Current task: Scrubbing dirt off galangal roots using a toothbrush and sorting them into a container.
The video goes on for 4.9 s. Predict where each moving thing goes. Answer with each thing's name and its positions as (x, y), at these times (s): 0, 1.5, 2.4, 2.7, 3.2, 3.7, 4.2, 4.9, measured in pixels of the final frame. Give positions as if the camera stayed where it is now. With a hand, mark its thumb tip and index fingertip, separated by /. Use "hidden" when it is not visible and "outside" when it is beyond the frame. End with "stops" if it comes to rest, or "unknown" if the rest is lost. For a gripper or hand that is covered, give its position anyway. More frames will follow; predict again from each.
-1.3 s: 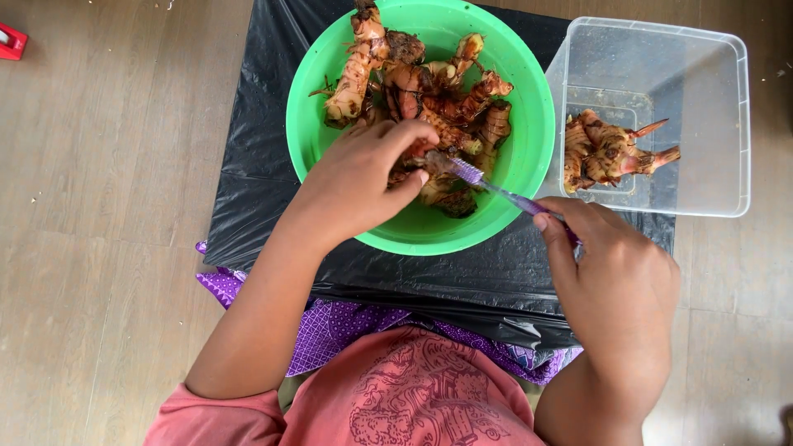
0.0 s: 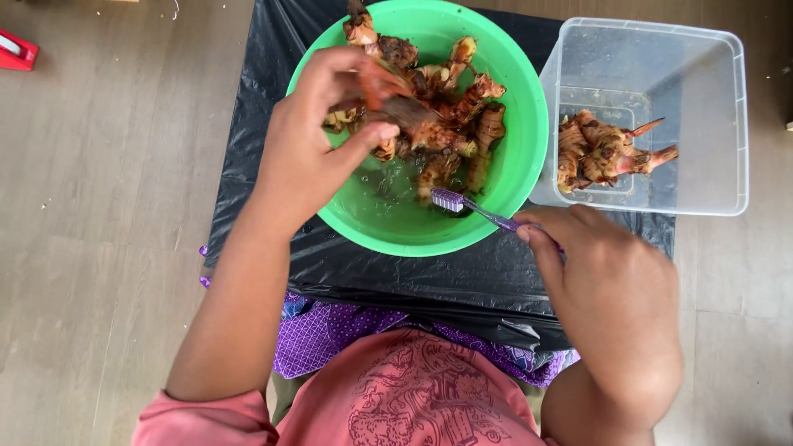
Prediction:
purple toothbrush: (498, 221) (493, 210) (493, 211) (493, 212) (491, 211) (492, 211) (493, 211) (657, 184)
reddish galangal root: (403, 111) (332, 85) (328, 85) (328, 83) (328, 86) (330, 86) (333, 86) (572, 135)
left hand: (397, 136)/(370, 64) (347, 127)/(290, 76) (347, 134)/(295, 80) (342, 136)/(296, 79) (344, 134)/(296, 80) (342, 135)/(296, 81) (348, 137)/(302, 82) (520, 163)/(560, 102)
right hand: (534, 230)/(533, 219) (523, 229)/(525, 211) (522, 229)/(526, 212) (521, 229)/(527, 212) (522, 227)/(527, 212) (522, 227)/(526, 213) (522, 228)/(527, 213) (633, 220)/(621, 188)

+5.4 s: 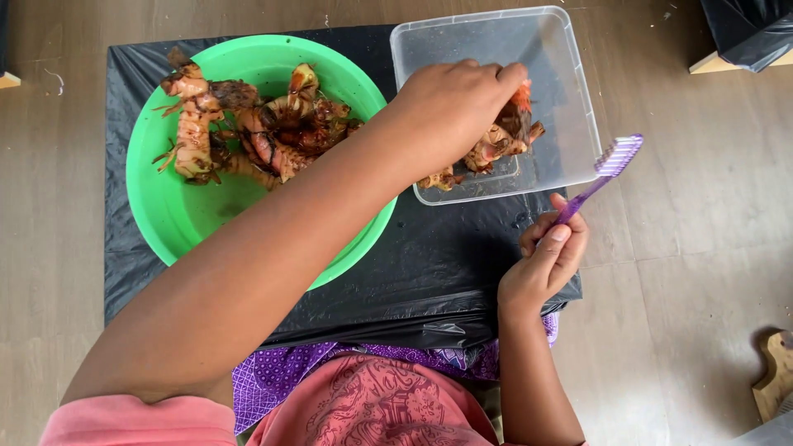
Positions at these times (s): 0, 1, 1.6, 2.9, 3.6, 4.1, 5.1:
purple toothbrush: (590, 191) (433, 200) (460, 208) (493, 176) (463, 190) (422, 199) (386, 181)
reddish galangal root: (517, 109) (560, 116) stops
long pale galangal root: (196, 116) (196, 116) (302, 80) (363, 140) (351, 135) (354, 145) (333, 140)
left hand: (487, 115)/(506, 85) (299, 138)/(305, 99) (305, 117)/(286, 75) (375, 168)/(344, 180) (367, 160)/(367, 174) (378, 171)/(395, 178) (366, 159)/(375, 175)
right hand: (565, 228)/(555, 202) (463, 225)/(457, 196) (490, 235)/(481, 207) (526, 209)/(509, 187) (477, 201)/(487, 168) (422, 162)/(425, 158) (392, 154)/(397, 132)

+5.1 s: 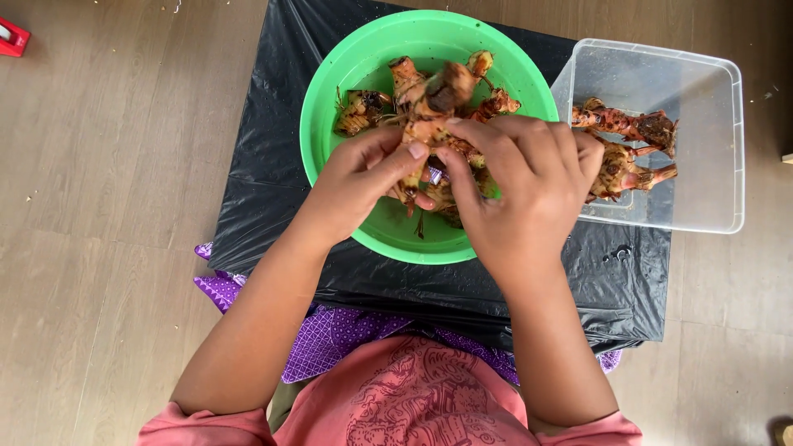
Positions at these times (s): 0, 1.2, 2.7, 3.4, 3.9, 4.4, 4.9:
purple toothbrush: (439, 175) (463, 188) (493, 205) (523, 218) (498, 207) (453, 185) (487, 199)
long pale galangal root: (430, 128) (433, 134) (448, 133) (433, 121) (433, 130) (422, 132) (411, 138)
left hand: (416, 150)/(420, 168) (440, 181)/(428, 120) (414, 178)/(438, 114) (397, 174)/(393, 87) (387, 177)/(403, 91) (455, 189)/(342, 82) (427, 165)/(401, 115)
right hand: (446, 147)/(458, 125) (468, 146)/(465, 134) (488, 154)/(485, 159) (423, 219)/(428, 211) (463, 170)/(484, 159) (467, 135)/(474, 135) (448, 174)/(435, 137)

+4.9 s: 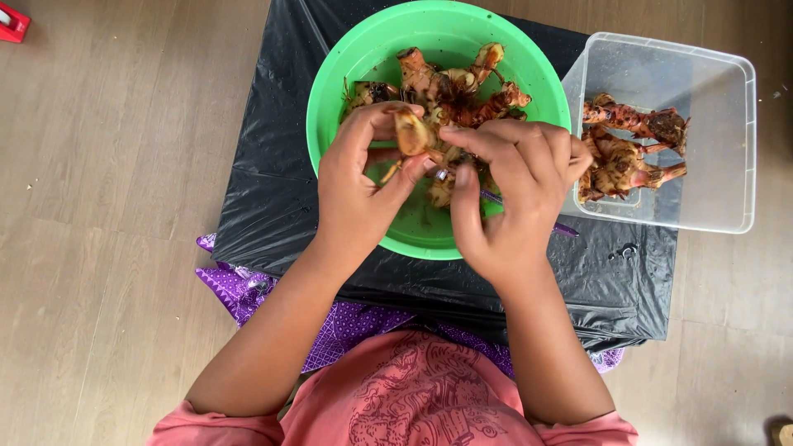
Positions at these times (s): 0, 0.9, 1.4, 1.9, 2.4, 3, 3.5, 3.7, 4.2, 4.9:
purple toothbrush: (496, 198) (495, 200) (488, 196) (491, 197) (447, 172) (483, 192) (504, 203) (503, 202) (482, 194) (494, 198)
long pale galangal root: (419, 135) (416, 130) (410, 139) (416, 144) (435, 160) (439, 171) (426, 151) (431, 153) (448, 172) (457, 177)
left hand: (435, 163)/(410, 112) (419, 150)/(400, 98) (409, 151)/(409, 106) (412, 159)/(417, 113) (428, 178)/(438, 137) (436, 188)/(450, 154) (429, 176)/(427, 130) (435, 178)/(428, 132) (420, 198)/(448, 153) (430, 192)/(457, 154)
right hand: (456, 173)/(444, 135) (454, 181)/(454, 168) (453, 192)/(447, 162) (443, 196)/(445, 156) (459, 172)/(464, 140) (474, 166)/(476, 159) (469, 190)/(460, 152) (466, 190)/(461, 160) (478, 177)/(482, 153) (493, 179)/(493, 173)

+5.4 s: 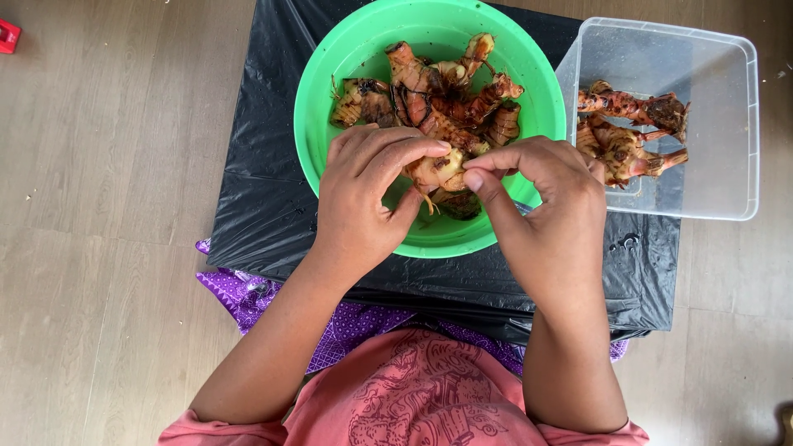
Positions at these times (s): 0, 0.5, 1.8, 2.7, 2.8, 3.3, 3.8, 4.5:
purple toothbrush: (523, 206) (505, 200) (472, 173) (490, 180) (497, 183) (489, 181) (502, 218) (516, 171)
long pale galangal root: (437, 168) (396, 132) (383, 132) (390, 132) (390, 133) (379, 125) (401, 189) (408, 131)
left hand: (418, 187)/(438, 146) (386, 140)/(366, 84) (401, 150)/(365, 85) (378, 138)/(347, 83) (380, 142)/(349, 84) (395, 144)/(385, 82) (389, 193)/(396, 190) (392, 154)/(383, 89)
right hand: (470, 186)/(476, 171) (452, 182)/(469, 176) (417, 154)/(419, 137) (431, 180)/(449, 157) (454, 170)/(458, 164) (501, 192)/(493, 174) (529, 210)/(513, 209) (541, 203)/(547, 170)

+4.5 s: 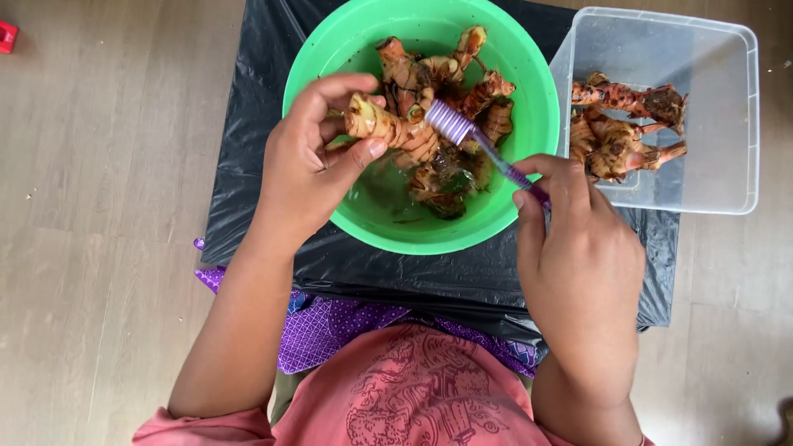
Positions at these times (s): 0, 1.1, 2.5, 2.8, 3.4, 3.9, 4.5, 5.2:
purple toothbrush: (506, 167) (426, 166) (441, 165) (444, 171) (454, 174) (467, 171) (441, 124) (448, 107)
long pale galangal root: (396, 129) (392, 128) (385, 136) (383, 136) (382, 136) (383, 137) (390, 144) (389, 141)
left hand: (381, 153)/(369, 87) (379, 165)/(343, 132) (381, 174)/(330, 140) (380, 172)/(330, 138) (377, 166)/(330, 142) (377, 167)/(329, 140) (388, 173)/(339, 152) (381, 169)/(330, 150)
right hand: (531, 199)/(537, 166) (456, 215)/(442, 172) (474, 206)/(459, 170) (478, 213)/(460, 176) (495, 220)/(472, 185) (511, 212)/(494, 197) (443, 170)/(451, 135) (456, 145)/(468, 123)

